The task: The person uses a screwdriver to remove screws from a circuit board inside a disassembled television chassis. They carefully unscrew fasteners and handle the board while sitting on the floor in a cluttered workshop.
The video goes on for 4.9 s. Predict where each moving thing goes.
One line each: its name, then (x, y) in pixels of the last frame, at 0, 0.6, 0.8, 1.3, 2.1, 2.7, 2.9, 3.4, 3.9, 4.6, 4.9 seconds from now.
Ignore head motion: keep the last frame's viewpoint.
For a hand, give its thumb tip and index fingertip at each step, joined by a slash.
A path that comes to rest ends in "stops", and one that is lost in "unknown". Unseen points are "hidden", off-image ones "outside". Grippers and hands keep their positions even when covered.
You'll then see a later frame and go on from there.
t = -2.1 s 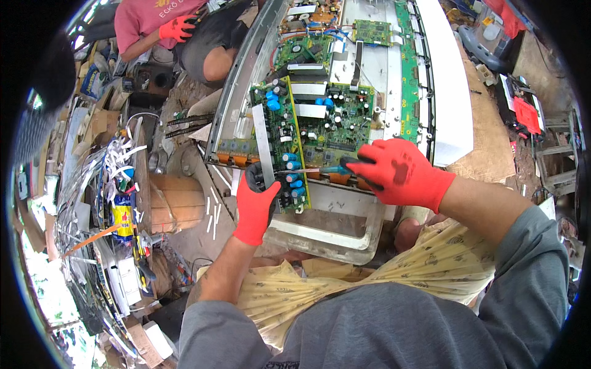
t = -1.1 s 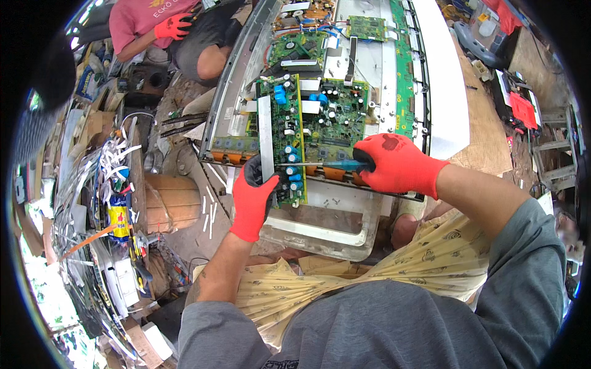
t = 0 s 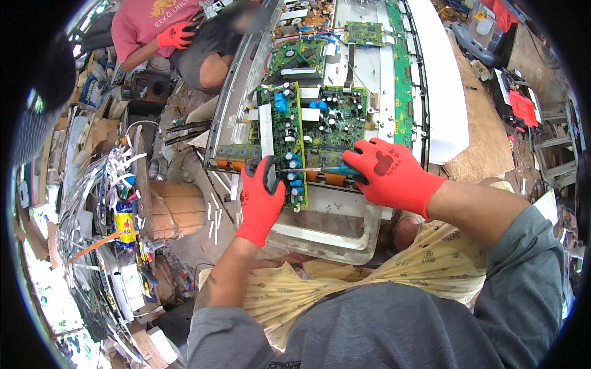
blue-handled screwdriver: (328, 170) (336, 179) (339, 181) (341, 176) (337, 155) (338, 180) (339, 185) (327, 197) (329, 191) (330, 185) (336, 175)
left hand: (278, 183)/(270, 158) (287, 176)/(281, 166) (286, 176)/(281, 167) (284, 180)/(283, 164) (314, 222)/(317, 213) (288, 200)/(257, 167) (293, 201)/(266, 167) (282, 192)/(266, 170) (285, 190)/(267, 168) (285, 189)/(269, 166) (286, 184)/(256, 150)
right hand: (364, 180)/(352, 161) (365, 187)/(358, 171) (364, 192)/(359, 175) (363, 188)/(360, 171) (371, 169)/(370, 154) (372, 191)/(368, 181) (364, 197)/(365, 189) (347, 214)/(352, 212) (353, 206)/(354, 200) (361, 196)/(359, 188) (364, 177)/(364, 167)

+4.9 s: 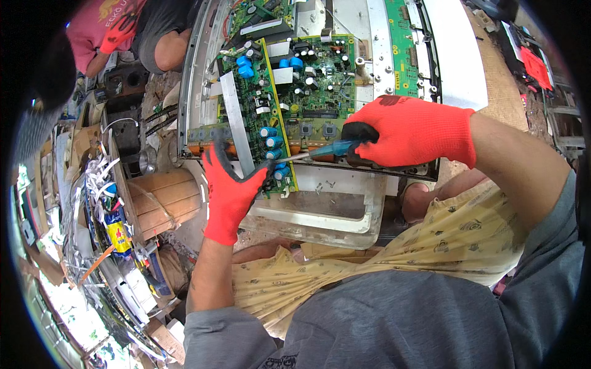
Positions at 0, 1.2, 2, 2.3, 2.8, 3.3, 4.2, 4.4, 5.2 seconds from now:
blue-handled screwdriver: (321, 151) (350, 153) (350, 143) (342, 144) (348, 148) (344, 145) (328, 160) (329, 163) (314, 167)
left hand: (265, 165)/(224, 131) (256, 167)/(255, 132) (250, 169)/(231, 131) (251, 177)/(229, 138) (246, 175)/(226, 140) (247, 173)/(227, 139) (252, 174)/(229, 139) (256, 174)/(231, 138) (258, 171)/(231, 141)
right hand: (358, 153)/(358, 137) (390, 151)/(385, 131) (395, 140)/(387, 122) (384, 146)/(376, 130) (390, 155)/(372, 130) (388, 151)/(364, 120) (381, 175)/(364, 147) (370, 179)/(358, 155) (344, 180)/(348, 170)

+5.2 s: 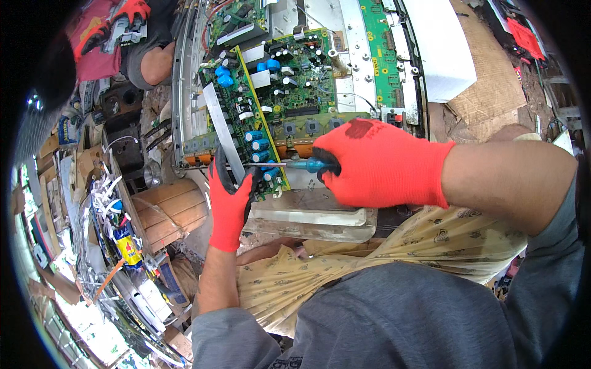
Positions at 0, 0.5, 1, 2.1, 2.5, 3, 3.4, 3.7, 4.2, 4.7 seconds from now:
blue-handled screwdriver: (297, 165) (301, 173) (295, 171) (300, 168) (298, 162) (300, 159) (298, 161) (308, 156) (300, 159) (310, 154)
left hand: (251, 174)/(222, 148) (256, 178)/(226, 148) (254, 178)/(227, 149) (253, 178)/(227, 147) (258, 178)/(230, 145) (256, 172)/(228, 145) (256, 166)/(231, 143) (257, 166)/(232, 140) (257, 168)/(233, 140) (263, 166)/(239, 142)
right hand: (328, 175)/(333, 164) (330, 187)/(341, 179) (331, 197)/(334, 182) (326, 179)/(337, 171) (325, 173)/(335, 160) (339, 173)/(328, 154) (328, 164)/(328, 168) (341, 173)/(318, 151) (337, 163)/(307, 149) (336, 157)/(336, 159)

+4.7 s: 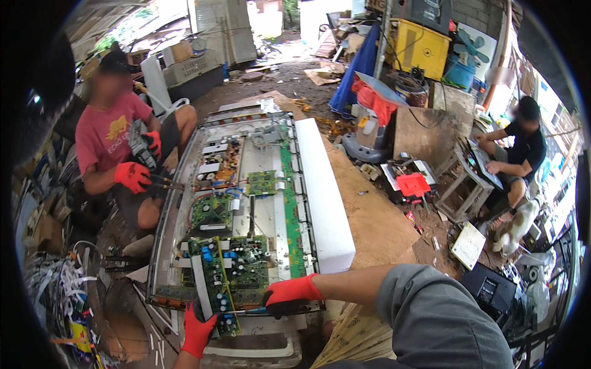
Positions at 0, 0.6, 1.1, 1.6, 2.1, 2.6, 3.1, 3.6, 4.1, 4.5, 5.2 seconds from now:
left hand: (218, 318)/(202, 298) (219, 318)/(202, 298) (219, 318)/(202, 299) (220, 318)/(203, 297) (220, 319)/(202, 298) (221, 318)/(202, 297) (218, 317)/(197, 291) (228, 322)/(215, 303) (237, 324)/(236, 308) (237, 323)/(234, 309) (231, 322)/(195, 298)
right hand: (270, 313)/(270, 315) (274, 318)/(258, 309) (273, 314)/(278, 319) (275, 319)/(266, 307) (276, 318)/(260, 309) (270, 310)/(271, 306) (267, 316)/(273, 306) (273, 318)/(268, 307) (268, 320)/(266, 307) (276, 303)/(280, 316) (275, 318)/(269, 310)

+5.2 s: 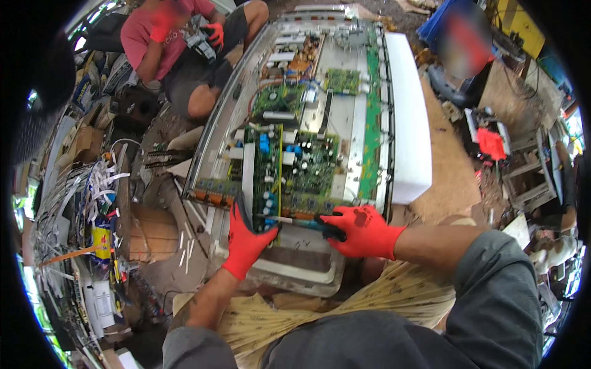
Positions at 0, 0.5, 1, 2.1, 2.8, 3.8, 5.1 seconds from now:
blue-handled screwdriver: (305, 223) (300, 220) (300, 222) (299, 218) (308, 216) (303, 215) (309, 212)
right hand: (328, 236)/(324, 225) (322, 230)/(329, 221) (326, 231)/(326, 231) (322, 220)/(318, 209) (338, 218)/(333, 218) (325, 225)/(327, 212) (334, 207)/(336, 208)

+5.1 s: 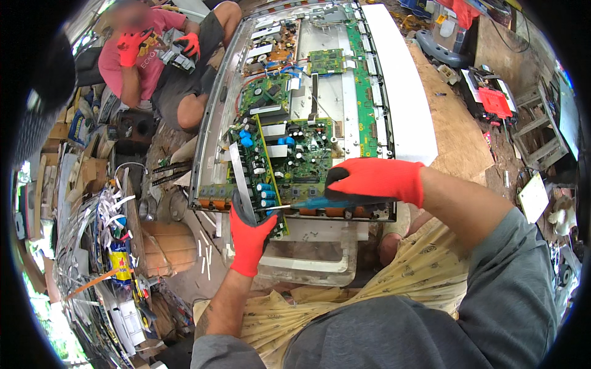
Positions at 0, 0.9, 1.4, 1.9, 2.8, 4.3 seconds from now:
blue-handled screwdriver: (307, 204) (296, 193) (302, 190) (298, 190) (302, 188) (306, 187)
left hand: (274, 215)/(243, 190) (277, 211)/(244, 189) (281, 208)/(241, 191) (280, 207)/(240, 192) (280, 207)/(237, 192) (262, 215)/(254, 191)
right hand: (330, 195)/(335, 195) (339, 192)/(322, 167) (347, 180)/(337, 170) (338, 177)/(329, 171) (342, 181)/(330, 165) (338, 182)/(332, 173)

